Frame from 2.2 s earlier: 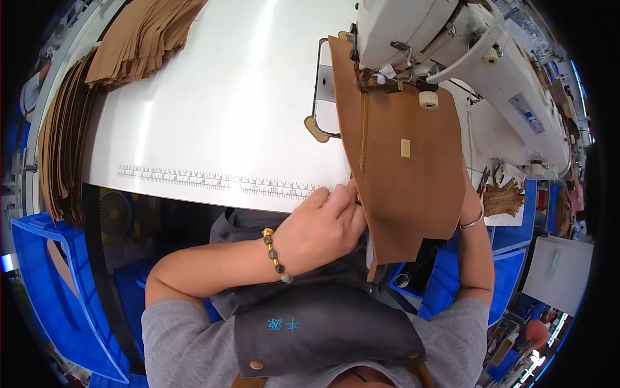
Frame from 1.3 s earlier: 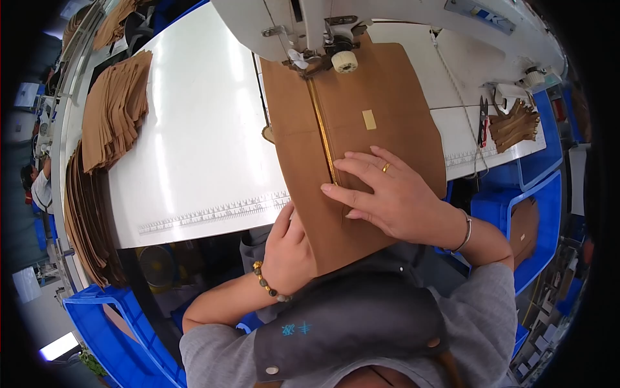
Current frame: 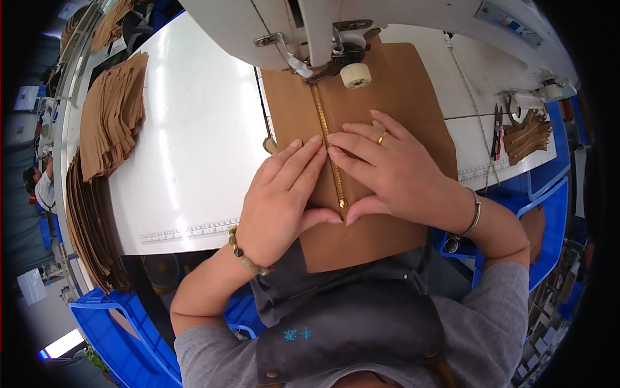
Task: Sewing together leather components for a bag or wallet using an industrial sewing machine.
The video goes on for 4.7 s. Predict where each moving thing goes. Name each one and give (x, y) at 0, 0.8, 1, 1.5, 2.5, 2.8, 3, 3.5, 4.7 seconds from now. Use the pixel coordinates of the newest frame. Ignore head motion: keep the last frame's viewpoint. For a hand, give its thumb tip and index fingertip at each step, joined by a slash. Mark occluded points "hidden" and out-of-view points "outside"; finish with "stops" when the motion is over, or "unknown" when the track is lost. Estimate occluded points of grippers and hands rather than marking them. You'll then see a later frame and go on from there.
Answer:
large brown leather panel with zipper: (356, 157) (355, 143) (353, 131) (350, 128) (350, 125) (348, 119) (346, 108) (344, 97) (339, 92)
left hand: (330, 219)/(324, 149) (327, 183)/(314, 115) (324, 163)/(307, 98) (323, 156)/(304, 93) (324, 181)/(316, 132) (324, 173)/(317, 126) (322, 157)/(313, 112) (320, 135)/(310, 98) (323, 145)/(312, 100)
right hand: (353, 216)/(339, 151) (343, 181)/(332, 117) (337, 162)/(325, 103) (335, 156)/(324, 100) (347, 169)/(335, 131) (349, 169)/(336, 129) (346, 154)/(334, 116) (340, 138)/(330, 99) (338, 140)/(321, 100)

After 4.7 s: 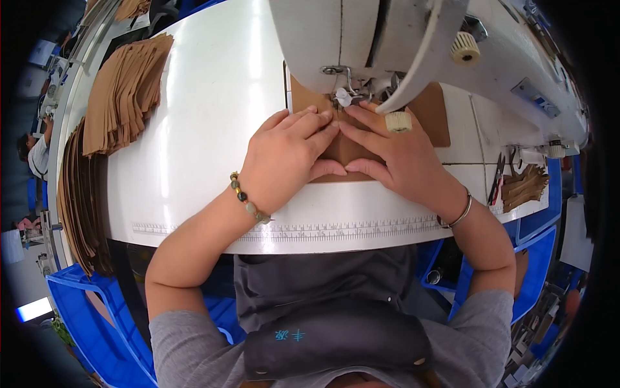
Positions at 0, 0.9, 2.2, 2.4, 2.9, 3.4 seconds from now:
large brown leather panel with zipper: (362, 121) (359, 123) (386, 161) (386, 159) (382, 157) (384, 154)
right hand: (352, 167)/(344, 125) (351, 154)/(351, 122) (362, 181)/(361, 160) (354, 162)/(353, 129) (351, 158)/(351, 126) (350, 156)/(350, 123)

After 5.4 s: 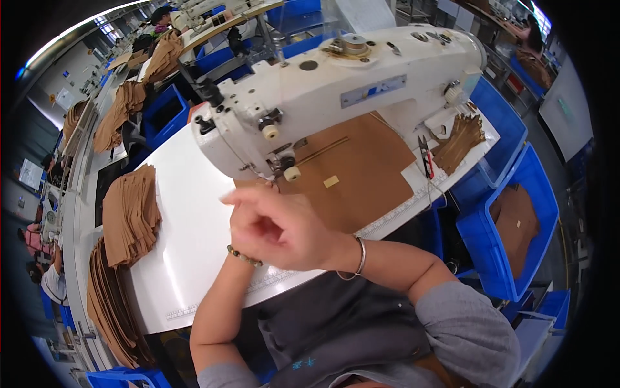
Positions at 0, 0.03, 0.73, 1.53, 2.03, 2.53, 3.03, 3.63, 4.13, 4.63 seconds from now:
large brown leather panel with zipper: (334, 173) (334, 173) (327, 192) (340, 242) (335, 245) (336, 247) (332, 250) (341, 199) (515, 218) (515, 211)
red and black thread snips: (425, 157) (425, 157) (426, 148) (403, 121) (370, 196) (298, 217) (311, 188) (374, 145) stops
left hand: (282, 207)/(277, 184) (281, 209)/(276, 186) (303, 229)/(278, 195) (309, 298)/(290, 265) (312, 295)/(292, 262) (318, 296)/(298, 264) (317, 302)/(299, 275) (263, 303)/(228, 274) (260, 293)/(230, 268) (269, 294)/(245, 268)
right hand: (234, 233)/(229, 202) (234, 237)/(229, 209) (425, 156)/(428, 152) (404, 128)/(415, 118) (377, 191)/(373, 183) (317, 214)/(311, 210) (327, 192)/(327, 184) (405, 195)/(416, 184) (534, 212)/(536, 214) (479, 131)/(474, 125)

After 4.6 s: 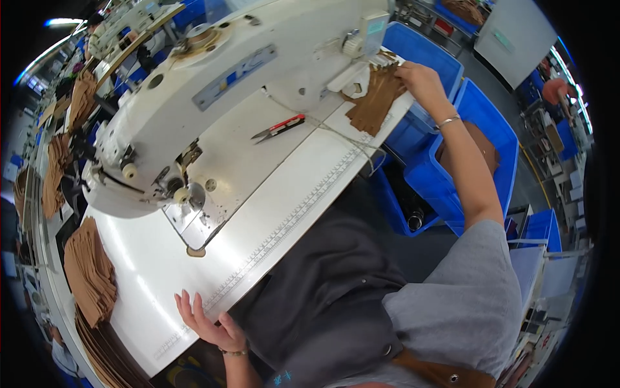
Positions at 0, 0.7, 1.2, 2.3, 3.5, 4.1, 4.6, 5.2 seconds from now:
brown zipper with gold teeth: (387, 82) (270, 252) (269, 245) (250, 240) (248, 230) (247, 233) (239, 234) (232, 240)
small brown fabric lining piece: hidden (84, 271) (84, 277) (234, 273) (254, 230) (249, 231) stops
left hand: (220, 312)/(192, 293) (82, 283)/(82, 285) (79, 294)/(76, 286) (228, 304)/(208, 288) (172, 216)/(165, 217) (183, 217)/(180, 201) (205, 218)/(193, 220) (216, 240)/(207, 222)
right hand: (403, 79)/(396, 73) (277, 213)/(252, 211) (272, 215)/(247, 213) (237, 222)/(219, 225) (235, 216)/(212, 213) (234, 215)/(209, 209) (232, 213)/(212, 207) (229, 220)/(216, 213)

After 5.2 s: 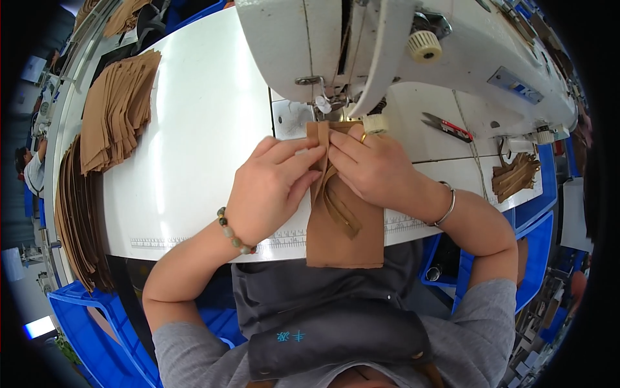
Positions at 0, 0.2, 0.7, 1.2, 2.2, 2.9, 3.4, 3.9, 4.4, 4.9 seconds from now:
brown zipper with gold teeth: (329, 189) (333, 189) (346, 189) (341, 180) hidden (339, 179) (338, 178) (339, 178) (329, 179) (332, 190)
small brown fabric lining piece: (349, 196) (351, 197) (359, 196) (353, 181) (347, 188) (362, 186) (363, 187) (361, 187) (358, 187) (362, 196)
left hand: (311, 176)/(315, 150) (315, 177)/(321, 142) (320, 183)/(321, 139) (312, 160)/(313, 123) (325, 187)/(323, 136) (322, 191)/(313, 137) (321, 190)/(313, 136) (321, 191)/(314, 136) (313, 189)/(314, 128) (316, 190)/(314, 142)
right hand: (341, 166)/(333, 149) (342, 165)/(335, 150) (354, 157)/(343, 143) (349, 139)/(335, 124) (361, 264)/(345, 247) (342, 172)/(329, 160) (340, 157)/(330, 143) (343, 160)/(326, 139) (336, 171)/(321, 137) (341, 187)/(327, 150)

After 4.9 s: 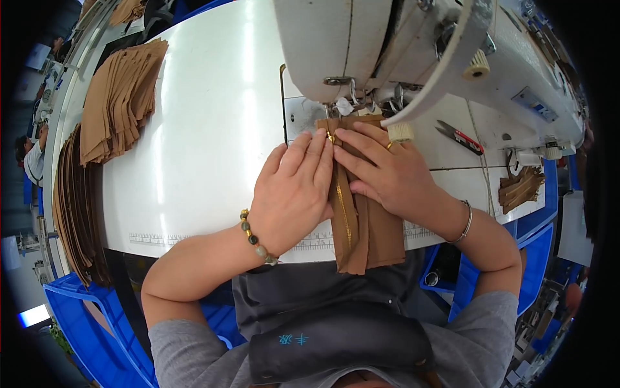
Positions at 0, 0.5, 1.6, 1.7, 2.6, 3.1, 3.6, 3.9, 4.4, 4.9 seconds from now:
red and black thread snips: (460, 138) (460, 138) (459, 153) (473, 168) (493, 183) stops
brown zipper with gold teeth: (342, 194) (343, 194) (342, 186) (342, 187) (338, 186) (341, 185) (347, 185) (346, 185) (346, 180) hidden
small brown fabric lining piece: (372, 202) (371, 202) (373, 185) (371, 188) (370, 182) (370, 177) (373, 185) (368, 186) (369, 183) hidden
left hand: (325, 193)/(327, 143) (329, 192)/(331, 140) (321, 187)/(339, 148) (318, 195)/(338, 162) (320, 245)/(339, 223) (325, 249)/(342, 224) (309, 254)/(303, 216) (71, 195)/(67, 192) (66, 217)/(68, 219) (63, 219)/(64, 217)
right hand: (351, 191)/(339, 152) (353, 192)/(341, 150) (457, 173)/(454, 147) (470, 185)/(467, 160) (358, 259)/(358, 256) (360, 238)/(363, 221) (345, 206)/(339, 144) (349, 204)/(342, 140) (349, 202)/(343, 139) unknown

